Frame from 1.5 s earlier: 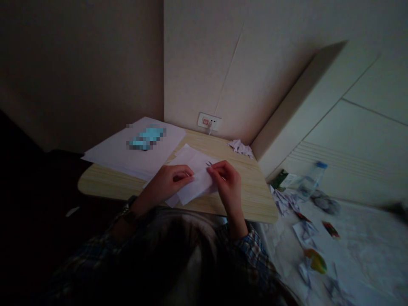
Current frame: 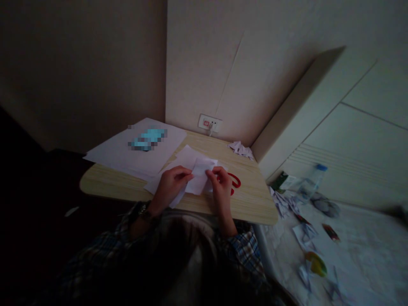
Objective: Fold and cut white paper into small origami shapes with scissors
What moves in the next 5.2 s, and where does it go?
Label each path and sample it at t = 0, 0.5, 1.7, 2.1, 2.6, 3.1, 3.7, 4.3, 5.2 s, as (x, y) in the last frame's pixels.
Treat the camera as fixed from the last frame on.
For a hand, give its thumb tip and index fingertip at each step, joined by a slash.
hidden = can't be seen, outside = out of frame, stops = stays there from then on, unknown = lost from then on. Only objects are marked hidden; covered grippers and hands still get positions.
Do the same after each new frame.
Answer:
folded white paper: (201, 175) (202, 169) (206, 166) (202, 167) (205, 166) (207, 165) (202, 168) (202, 172) (201, 176)
left hand: (194, 176)/(193, 178) (191, 168)/(193, 172) stops
right hand: (208, 171)/(209, 176) (210, 179)/(207, 174) (153, 212)/(152, 192) (207, 175)/(205, 162) (170, 196)/(167, 179) (158, 213)/(155, 192) (198, 179)/(199, 164) (208, 169)/(207, 172) (201, 171)/(200, 168)

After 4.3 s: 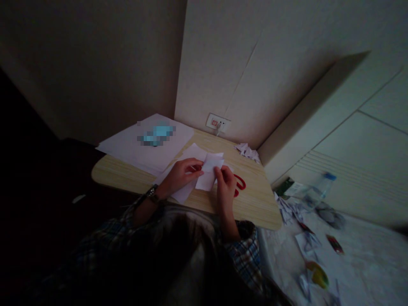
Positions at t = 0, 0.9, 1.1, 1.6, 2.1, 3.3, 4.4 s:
folded white paper: (209, 171) (208, 175) (208, 174) (207, 178) (204, 179) (205, 181) (214, 150)
left hand: (204, 173)/(205, 168) (204, 174)/(204, 173) (204, 174)/(202, 173) (206, 177)/(204, 175) (203, 169)/(200, 172) (202, 168)/(201, 169) (215, 135)/(213, 137)
right hand: (216, 168)/(214, 171) (209, 170)/(208, 167) (208, 170)/(207, 168) (214, 170)/(220, 177) (213, 169)/(213, 173) (210, 170)/(213, 174) (224, 137)/(225, 142)

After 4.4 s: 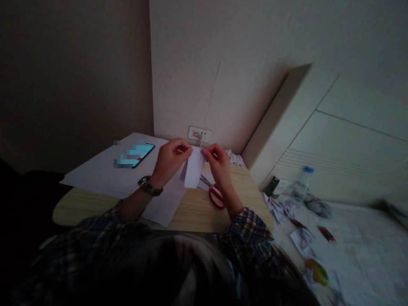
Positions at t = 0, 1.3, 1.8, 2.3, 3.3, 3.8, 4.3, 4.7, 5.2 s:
folded white paper: (194, 165) (192, 152) (192, 152) (195, 154) (189, 152) (193, 152) (193, 151) (191, 150) (190, 149)
left hand: (193, 149)/(191, 152) (191, 143)/(190, 146) (192, 143)/(189, 147) (192, 144)/(189, 148) (187, 143)/(186, 146) (190, 142)/(187, 145) (192, 140)/(188, 143) (190, 140)/(186, 144) (187, 140)/(183, 145)
right hand: (203, 150)/(204, 155) (199, 147)/(200, 150) (201, 150)/(199, 153) (200, 149)/(200, 151) (197, 147)/(196, 152) (199, 147)/(196, 150) (198, 145)/(196, 150) (195, 145)/(193, 152) (193, 146)/(189, 151)

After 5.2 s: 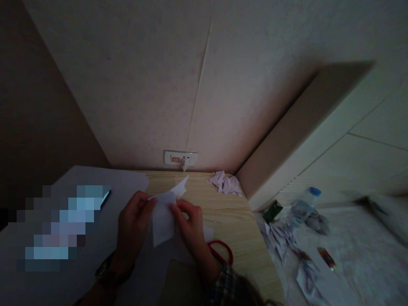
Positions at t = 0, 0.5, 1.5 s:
right hand: (171, 206)/(165, 214) (171, 205)/(168, 215) (170, 210)/(169, 223)

